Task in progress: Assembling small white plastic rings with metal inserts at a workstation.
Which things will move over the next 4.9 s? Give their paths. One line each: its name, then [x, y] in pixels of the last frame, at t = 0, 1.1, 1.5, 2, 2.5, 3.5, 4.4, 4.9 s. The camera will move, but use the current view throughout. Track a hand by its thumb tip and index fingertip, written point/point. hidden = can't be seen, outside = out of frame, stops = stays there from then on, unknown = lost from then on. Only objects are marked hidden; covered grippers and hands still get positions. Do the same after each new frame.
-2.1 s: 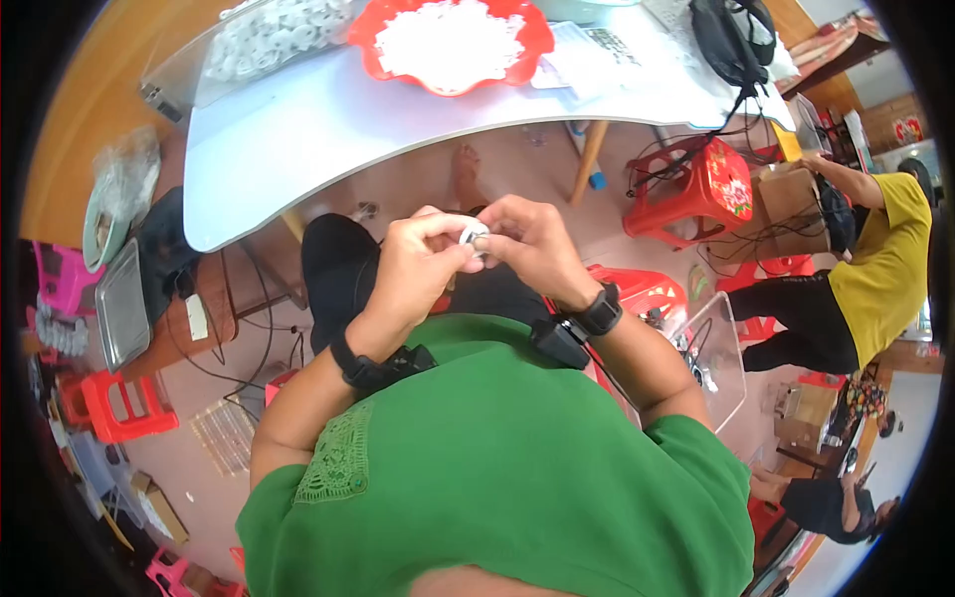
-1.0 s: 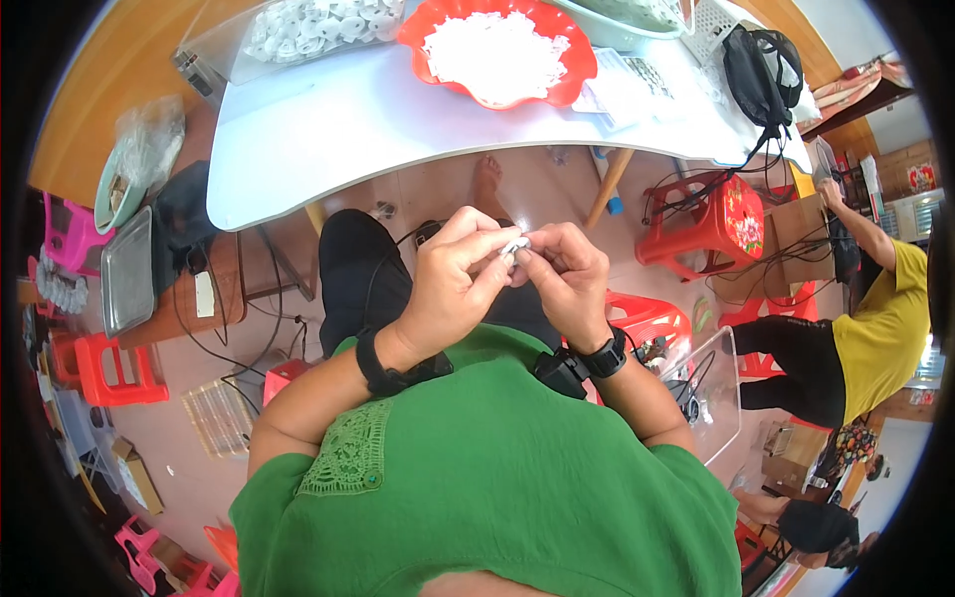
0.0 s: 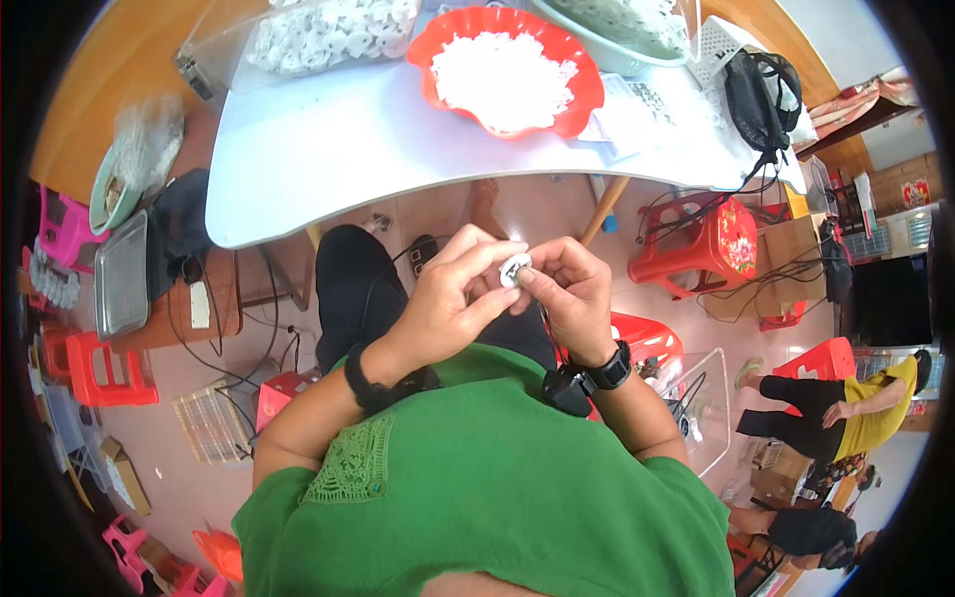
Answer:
round white plastic housing: [515, 270] [449, 194] [473, 229] [492, 273] [494, 287] [491, 273] [487, 257] [488, 255]
small white plastic cover: hidden hidden [530, 185] [531, 278] [502, 289] [494, 276] [489, 262] [490, 260]
left hand: [503, 284]/[519, 252] [441, 203]/[459, 171] [469, 247]/[485, 201] [487, 290]/[499, 247] [485, 301]/[503, 266] [486, 286]/[499, 246] [480, 263]/[498, 228] [479, 260]/[494, 227]
right hand: [526, 269]/[527, 260] [573, 71]/[573, 68] [544, 198]/[535, 179] [546, 270]/[533, 263] [519, 289]/[521, 282] [511, 277]/[518, 279] [504, 251]/[514, 251] [506, 245]/[515, 242]

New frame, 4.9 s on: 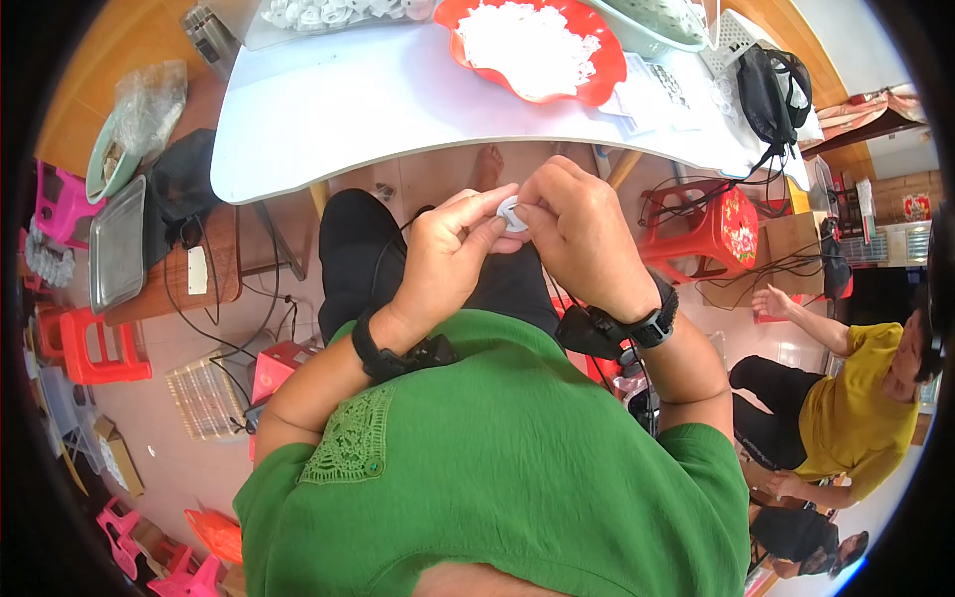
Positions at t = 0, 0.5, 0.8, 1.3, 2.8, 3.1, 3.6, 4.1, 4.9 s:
round white plastic housing: [512, 215] [510, 214] [514, 213] [512, 215] [514, 211] [514, 213] [509, 199] outside outside
left hand: [502, 221]/[518, 188] [502, 219]/[520, 190] [502, 220]/[521, 191] [502, 222]/[522, 196] [509, 209]/[520, 198] [512, 213]/[521, 204] [506, 201]/[516, 187] outside [451, 110]/[467, 107]
right hand: [531, 205]/[541, 202] [529, 207]/[537, 208] [534, 208]/[543, 210] [529, 210]/[539, 213] [527, 225]/[534, 215] [525, 227]/[534, 220] [522, 203]/[523, 196] [638, 112]/[634, 113] outside

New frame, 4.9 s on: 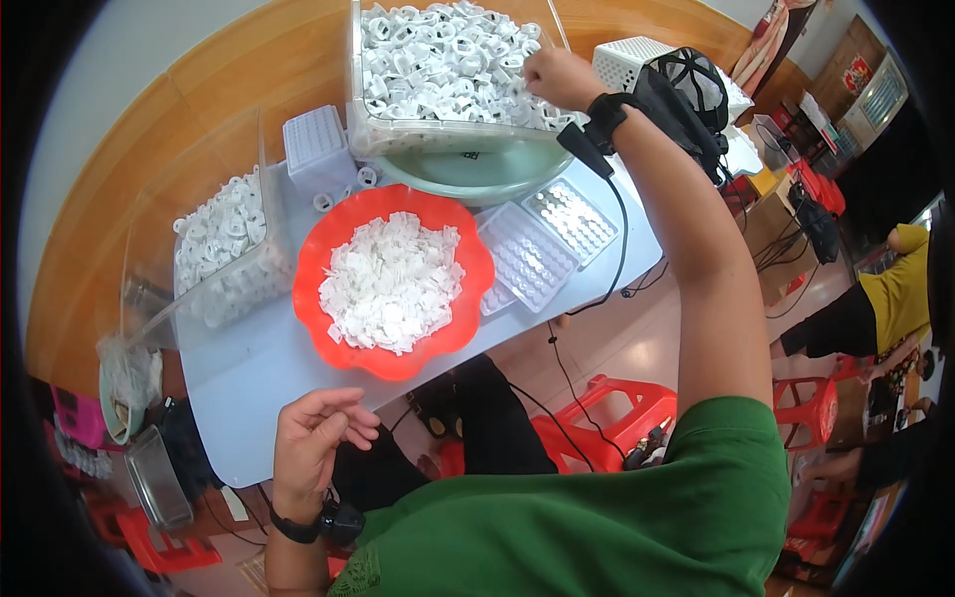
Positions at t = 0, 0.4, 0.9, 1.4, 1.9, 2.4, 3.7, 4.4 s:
round white plastic housing: [378, 224] [536, 212] [457, 454] [436, 433] [434, 424] [437, 462] [420, 456] [424, 452]
left hand: [341, 414]/[356, 395] [387, 426]/[402, 397] [442, 456]/[461, 430] [418, 434]/[442, 410] [412, 429]/[442, 406] [420, 465]/[439, 445] [402, 459]/[421, 441] [403, 454]/[425, 435]
right hand: [535, 84]/[534, 82] [551, 222]/[554, 238] [471, 451]/[477, 453] [601, 210]/[598, 206] [615, 207]/[617, 207] [459, 462]/[456, 461] [597, 210]/[592, 207] [616, 224]/[619, 225]

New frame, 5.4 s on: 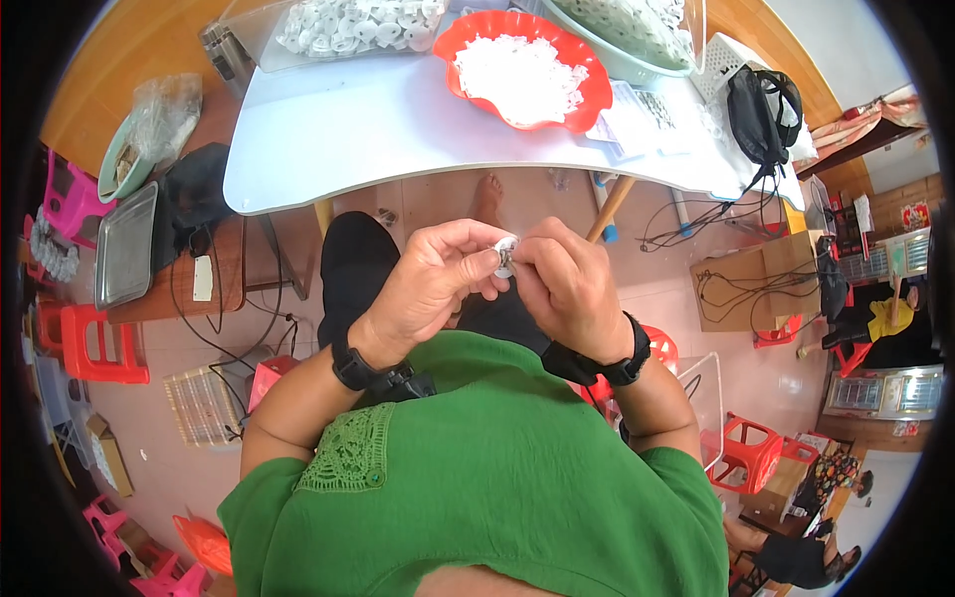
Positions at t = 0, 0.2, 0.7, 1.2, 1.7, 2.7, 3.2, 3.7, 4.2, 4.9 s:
round white plastic housing: [504, 257] [507, 263] [510, 254] [512, 241] [501, 244] [496, 253] [501, 251] [498, 252] [500, 263] [484, 220]
left hand: [495, 253]/[511, 241] [501, 258]/[517, 248] [502, 253]/[514, 243] [501, 237]/[518, 229] [496, 238]/[512, 231] [493, 245]/[507, 241] [486, 247]/[506, 239] [500, 267]/[506, 241] [509, 281]/[511, 257] [473, 215]/[491, 194]
right hand: [524, 264]/[529, 258] [525, 267]/[532, 260] [526, 253]/[535, 252] [526, 243]/[533, 238] [517, 242]/[523, 240] [503, 252]/[517, 250] [503, 255]/[516, 256] [510, 273]/[517, 261] [512, 280]/[519, 269] [551, 224]/[558, 215]

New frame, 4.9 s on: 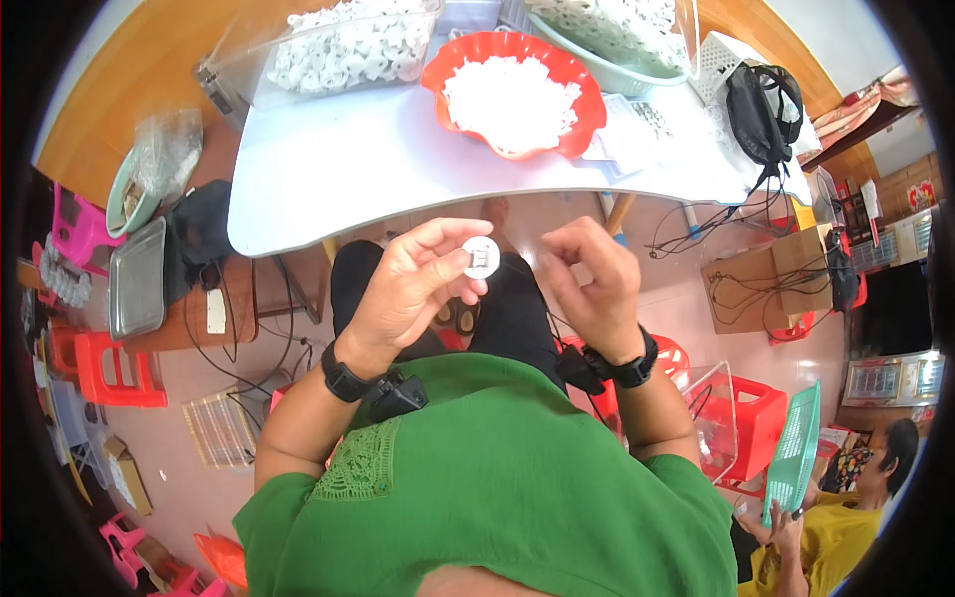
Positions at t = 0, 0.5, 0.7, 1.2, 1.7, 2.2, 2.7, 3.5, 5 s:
round white plastic housing: [479, 257] [445, 208] [430, 206] [438, 209] [436, 222] [445, 233] [471, 254] [473, 262] [485, 280]
small white plastic cover: hidden hidden hidden hidden hidden [554, 91] [532, 221] [546, 236] [487, 284]
left hand: [466, 254]/[485, 229] [422, 198]/[453, 194] [408, 197]/[440, 193] [418, 201]/[446, 194] [416, 214]/[444, 205] [424, 225]/[455, 216] [451, 250]/[482, 235] [454, 257]/[481, 242] [459, 269]/[491, 260]
right hand: [546, 256]/[551, 248] [565, 121]/[558, 119] [551, 115]/[546, 112] [546, 121]/[547, 118] [542, 110]/[544, 107] [561, 98]/[559, 101] [545, 224]/[539, 224] [551, 246]/[548, 241] [509, 285]/[506, 269]

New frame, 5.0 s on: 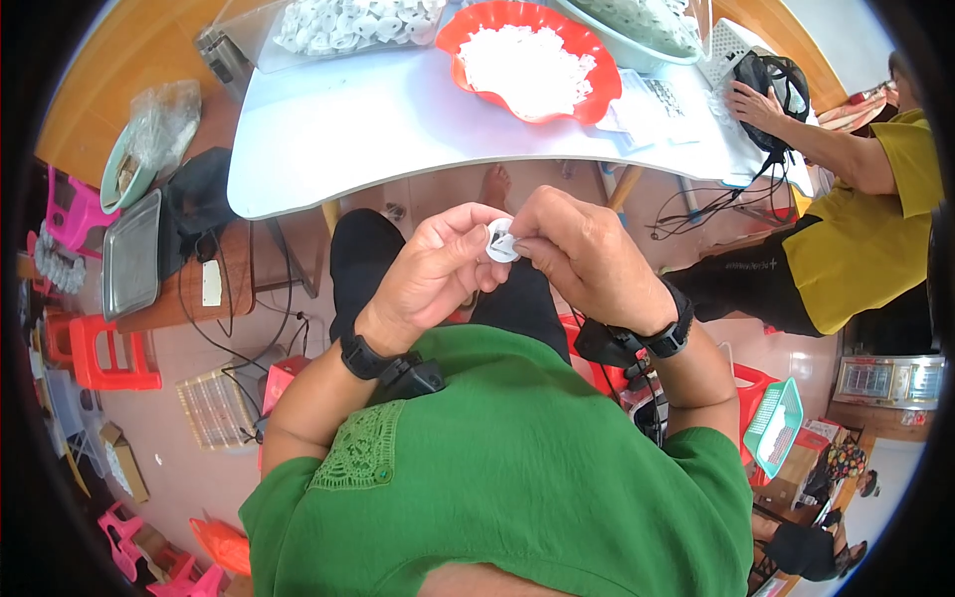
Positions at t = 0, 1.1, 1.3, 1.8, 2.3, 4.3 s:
round white plastic housing: [503, 240] [508, 228] [501, 227] [493, 231] [477, 196] hidden
left hand: [477, 228]/[509, 221] [500, 229]/[515, 207] [497, 232]/[510, 207] [481, 221]/[502, 204] [477, 190]/[490, 187] [403, 133]/[416, 127]
right hand: [529, 245]/[527, 228] [524, 228]/[537, 218] [513, 232]/[527, 223] [506, 226]/[517, 227] [520, 216]/[521, 210] [696, 189]/[697, 192]

